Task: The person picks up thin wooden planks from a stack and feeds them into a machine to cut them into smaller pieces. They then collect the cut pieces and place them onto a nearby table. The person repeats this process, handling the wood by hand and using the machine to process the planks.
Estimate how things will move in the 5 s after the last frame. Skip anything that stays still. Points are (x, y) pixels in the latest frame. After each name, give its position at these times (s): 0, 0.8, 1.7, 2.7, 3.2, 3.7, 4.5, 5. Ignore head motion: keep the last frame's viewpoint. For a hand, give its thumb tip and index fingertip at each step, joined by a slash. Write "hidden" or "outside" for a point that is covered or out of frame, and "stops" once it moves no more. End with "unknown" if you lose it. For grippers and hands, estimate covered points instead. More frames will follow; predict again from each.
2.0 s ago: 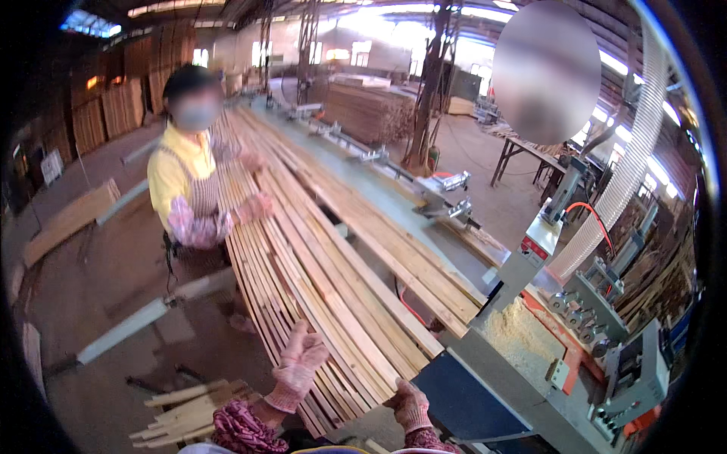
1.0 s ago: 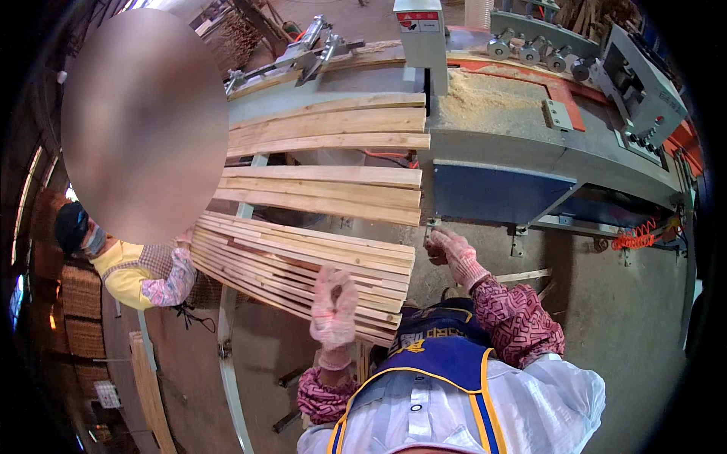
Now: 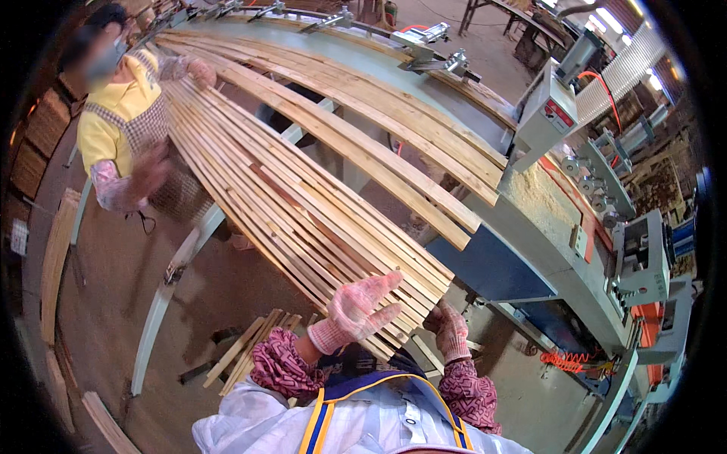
bundle of thin wooden planks: (278, 199) (278, 199) (278, 199) (278, 199) (278, 199) (278, 199) (323, 246) (317, 232)
left hand: (394, 310)/(396, 280) (365, 295)/(345, 270) (341, 301)/(315, 283) (400, 247)/(409, 216) (449, 312)/(475, 287) (417, 313)/(411, 272) (346, 338)/(319, 325) (349, 323)/(314, 315)
right hand: (443, 303)/(434, 300) (463, 201)/(455, 191) (366, 190)/(351, 184) (568, 345)/(567, 343) (616, 285)/(618, 277) (472, 205)/(479, 175) (447, 239)/(432, 236) (459, 252)/(439, 248)

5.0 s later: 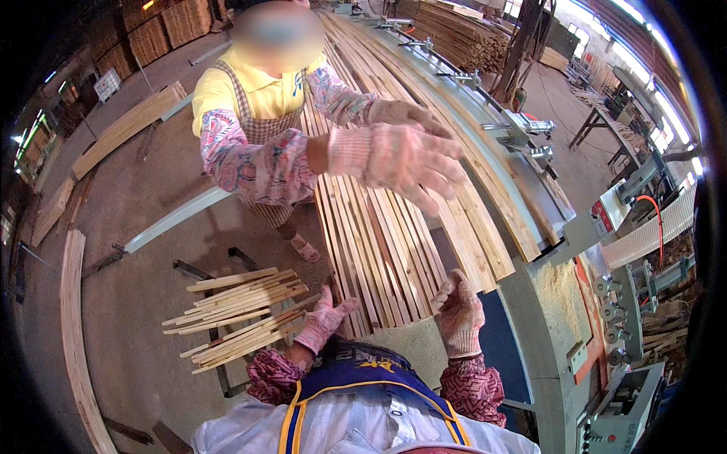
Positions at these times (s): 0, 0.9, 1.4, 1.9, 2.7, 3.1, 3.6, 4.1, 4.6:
bundle of thin wooden planks: (369, 227) (357, 227) (359, 210) (365, 235) (362, 207) (357, 214) stops
left hand: (350, 300)/(326, 281) (362, 305)/(332, 279) (356, 301)/(337, 282) (354, 312)/(349, 301) (353, 307)/(364, 302) stops
right hand: (468, 281)/(455, 274) (440, 290)/(427, 282) (431, 292)/(419, 282) (435, 289)/(421, 282) (428, 294)/(415, 284) (424, 293)/(413, 284) (424, 297)/(410, 287) (422, 298)/(408, 290) (421, 300)/(407, 292)

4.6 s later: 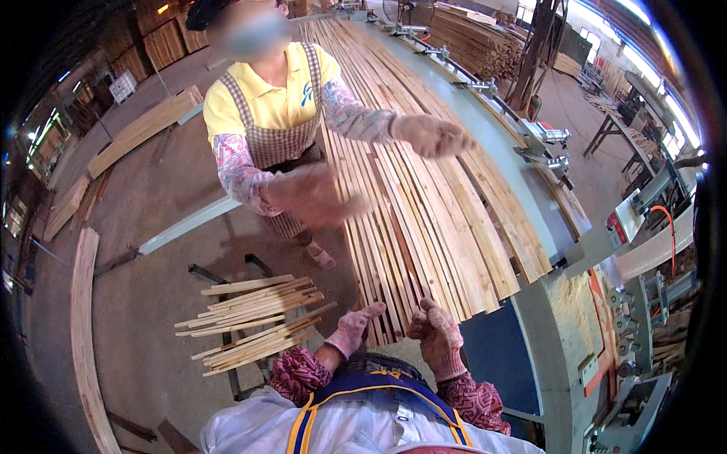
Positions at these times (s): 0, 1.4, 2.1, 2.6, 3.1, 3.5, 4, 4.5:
long wooden plank: hidden (455, 187) (455, 187) (455, 187) (455, 187) (455, 187) (486, 172) (500, 209)
bundle of thin wooden planks: (371, 221) (366, 217) (360, 211) (364, 209) (361, 215) (360, 214) (374, 206) (374, 206)
long wooden plank: hidden (414, 211) (416, 204) (412, 202) (408, 195) (407, 195) (411, 207) (411, 207)
left hand: (369, 316)/(380, 307) (356, 324)/(371, 308) (345, 324)/(360, 312) (339, 320)/(350, 311) (336, 325)/(346, 315) (341, 325)/(339, 302) (412, 224)/(420, 219) (478, 207)/(479, 205)
right hand: (438, 312)/(424, 304) (501, 331)/(497, 328) (455, 317)/(448, 315) (468, 308)/(459, 309) (465, 304)/(457, 309) (457, 312)/(453, 307) (532, 314)/(524, 309) outside

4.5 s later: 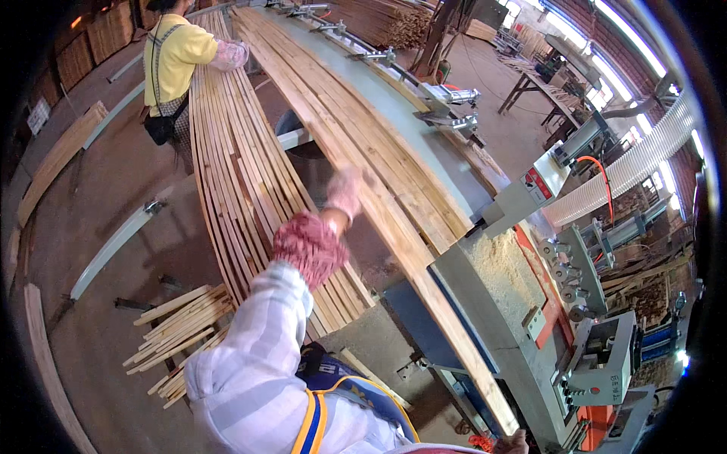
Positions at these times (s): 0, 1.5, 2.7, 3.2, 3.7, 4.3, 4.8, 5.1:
long wooden plank: (361, 193) (425, 348) outside outside hidden outside hidden hidden
left hand: (369, 181)/(370, 178) (436, 315)/(430, 312) (484, 408)/(479, 392) (518, 424)/(537, 420) outside outside outside outside
right hand: (525, 436)/(526, 430) (478, 402)/(495, 376) outside outside unknown

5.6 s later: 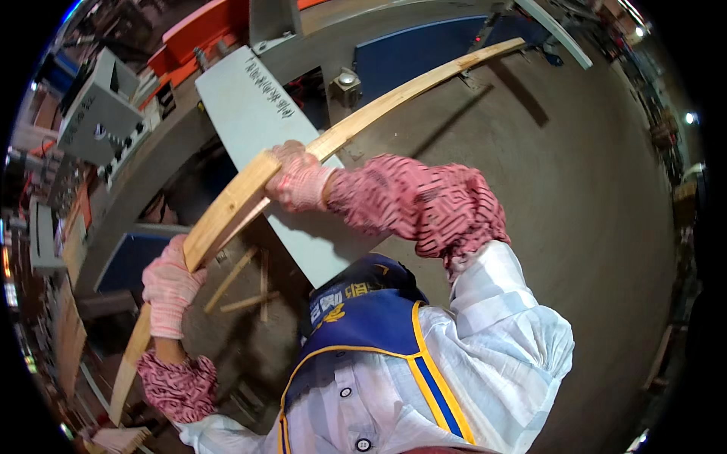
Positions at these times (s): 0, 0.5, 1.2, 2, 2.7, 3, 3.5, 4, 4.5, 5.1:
long wooden plank: (346, 128) (344, 133) (334, 185) (390, 126) (362, 160) (347, 180) (368, 181) (427, 110) (356, 158) (287, 212)
bunch of short wooden pieces: (185, 261) (170, 284) (203, 300) (196, 238) (182, 276) (208, 264) (228, 265) (225, 232) (191, 252) (200, 263)
left hand: (202, 277)/(183, 239) (187, 292)/(169, 265) (222, 295)/(210, 280) (212, 262)/(193, 239) (197, 286)/(181, 258) (221, 271)/(208, 242) (229, 274)/(223, 255) (229, 255)/(213, 215) (194, 276)/(178, 252) (212, 265)/(194, 248)
right hand: (286, 192)/(280, 178) (399, 104)/(386, 97) (399, 146)/(397, 140) (332, 186)/(330, 184) (417, 137)/(407, 131) (397, 160)/(389, 150) (425, 157)/(423, 148) (318, 176)/(323, 167) (440, 124)/(431, 108) (424, 160)/(416, 143)

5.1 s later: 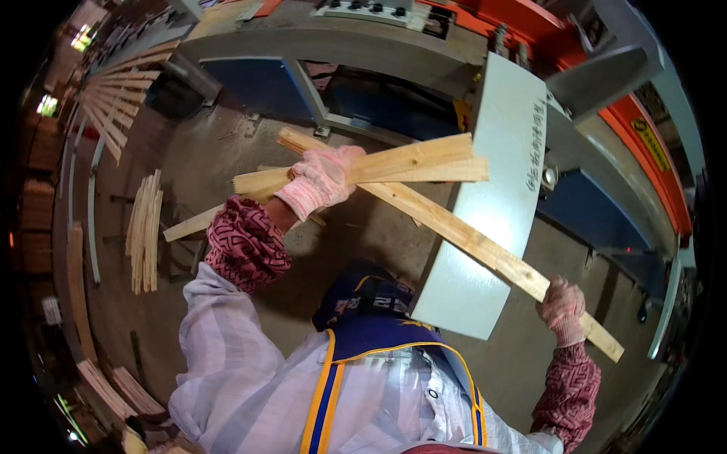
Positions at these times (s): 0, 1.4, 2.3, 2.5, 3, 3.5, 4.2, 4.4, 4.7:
long wooden plank: (454, 230) (556, 282) (577, 294) (574, 295) (580, 319) (601, 246) (506, 220) (502, 246) (510, 247)
bunch of short wooden pieces: (346, 171) (378, 190) (319, 181) (315, 193) (301, 242) (310, 210) (356, 112) (420, 129) (504, 199)
left hand: (354, 185)/(356, 156) (368, 205)/(368, 178) (321, 161)/(313, 173) (305, 171)/(302, 183) (279, 213)/(281, 221) (294, 188)/(294, 186) (345, 148)/(337, 113) (391, 165)/(398, 122) (487, 225)/(494, 183)
right hand: (544, 305)/(552, 290) (575, 301)/(576, 301) (552, 331)/(558, 329) (551, 333)/(557, 331) (560, 325)/(565, 325) (578, 269)/(593, 269) (504, 247)/(522, 224) (476, 249)/(488, 214) (440, 253)/(452, 231)

